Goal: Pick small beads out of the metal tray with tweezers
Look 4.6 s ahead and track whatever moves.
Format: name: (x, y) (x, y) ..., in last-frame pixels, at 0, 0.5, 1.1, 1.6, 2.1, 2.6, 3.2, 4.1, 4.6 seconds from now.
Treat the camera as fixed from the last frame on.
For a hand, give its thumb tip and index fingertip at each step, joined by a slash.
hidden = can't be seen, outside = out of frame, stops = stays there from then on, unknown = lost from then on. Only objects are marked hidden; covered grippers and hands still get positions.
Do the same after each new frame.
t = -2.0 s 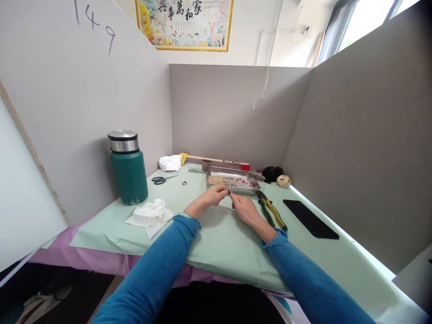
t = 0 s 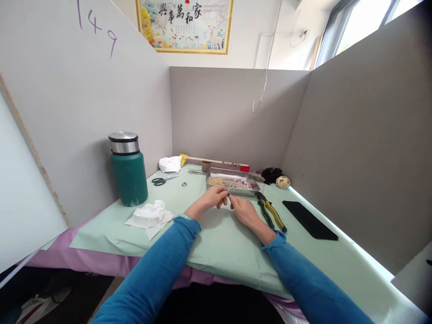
small black-handled pliers: (231, 196) (231, 195) (232, 196) (232, 196) (232, 195) (233, 195) (231, 196) (226, 202) (226, 204)
thin wire jewelry piece: (227, 192) (229, 191) (229, 191) (228, 191) (228, 191) (228, 190) (227, 192) (221, 198) (221, 200)
right hand: (231, 195)/(231, 208) (232, 193)/(231, 208) (232, 193)/(230, 208) (233, 193)/(232, 208) (232, 194)/(232, 209) (233, 193)/(232, 206) (231, 195)/(231, 209) (225, 203)/(229, 212) (225, 205)/(229, 212)

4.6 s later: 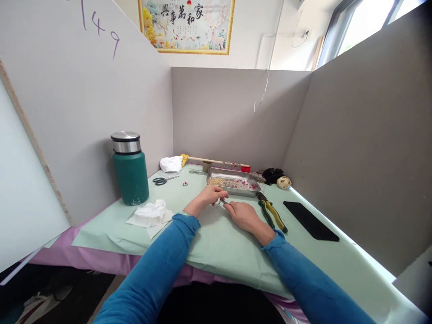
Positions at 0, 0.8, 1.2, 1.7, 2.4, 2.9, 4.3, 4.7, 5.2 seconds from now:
small black-handled pliers: (226, 203) (231, 198) (231, 197) (231, 196) (239, 214) stops
thin wire jewelry piece: (221, 200) (228, 195) (228, 194) (225, 190) (230, 196) (231, 196) (235, 196) stops
right hand: (226, 204)/(229, 212) (231, 197)/(233, 208) (231, 196)/(233, 210) (232, 198)/(233, 208) (233, 195)/(230, 197) (232, 195)/(234, 200) (238, 190)/(240, 197) stops

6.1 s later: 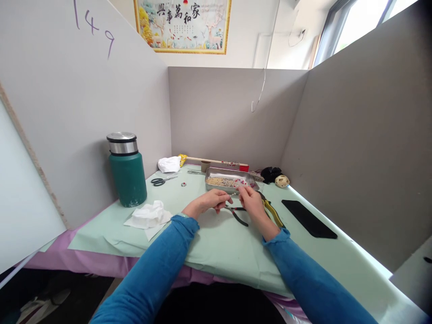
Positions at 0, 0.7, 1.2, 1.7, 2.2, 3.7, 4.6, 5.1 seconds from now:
small black-handled pliers: (237, 213) (237, 213) (237, 213) (237, 213) (237, 213) (229, 208) (240, 210) (238, 208)
thin wire jewelry piece: (234, 194) (230, 203) (230, 203) (230, 203) (230, 202) (221, 192) (227, 195) (233, 197)
left hand: (233, 197)/(232, 205) (233, 197)/(231, 205) (233, 197)/(231, 205) (232, 199)/(230, 205) (232, 200)/(230, 205) (224, 191)/(222, 194) (221, 198)/(224, 197) (238, 201)/(229, 206)
right hand: (240, 186)/(237, 192) (293, 212)/(307, 210) (291, 212)/(308, 211) (292, 212)/(308, 211) (291, 212)/(309, 211) (228, 213)/(232, 209) (236, 199)/(235, 200) (234, 193)/(234, 193)

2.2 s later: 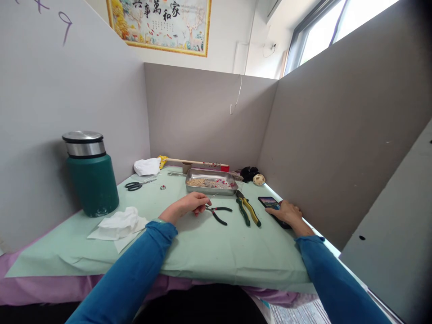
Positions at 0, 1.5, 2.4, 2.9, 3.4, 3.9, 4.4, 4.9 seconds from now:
small black-handled pliers: (218, 212) (209, 209) (220, 210) (217, 208) (210, 202) (218, 192) (214, 199) (215, 200)
thin wire jewelry piece: (209, 203) (200, 194) (207, 196) (212, 198) (208, 193) stops
left hand: (211, 201)/(210, 206) (203, 193)/(201, 195) (201, 200)/(204, 198) (217, 201)/(209, 207) (213, 194)/(205, 199) (212, 193)/(207, 200) (207, 193)/(206, 198) (207, 196)/(205, 200)
right hand: (266, 208)/(280, 206) (208, 214)/(212, 210) (215, 199)/(215, 200) (213, 194)/(214, 194) (210, 194)/(205, 193) (211, 198)/(212, 197) (211, 199)/(211, 203) (211, 201)/(210, 205)

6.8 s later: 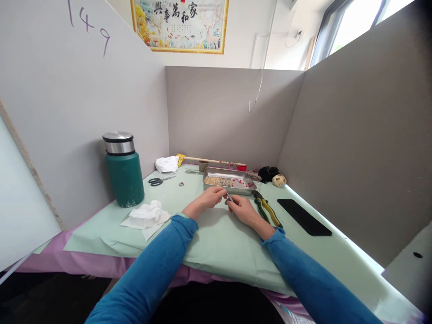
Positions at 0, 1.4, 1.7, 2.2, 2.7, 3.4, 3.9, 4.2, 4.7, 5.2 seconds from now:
right hand: (229, 201)/(230, 210) (232, 204)/(229, 202) (231, 205)/(225, 201) (231, 204)/(225, 200) (228, 201)/(226, 204) (228, 199)/(227, 206) (229, 201)/(226, 202) stops

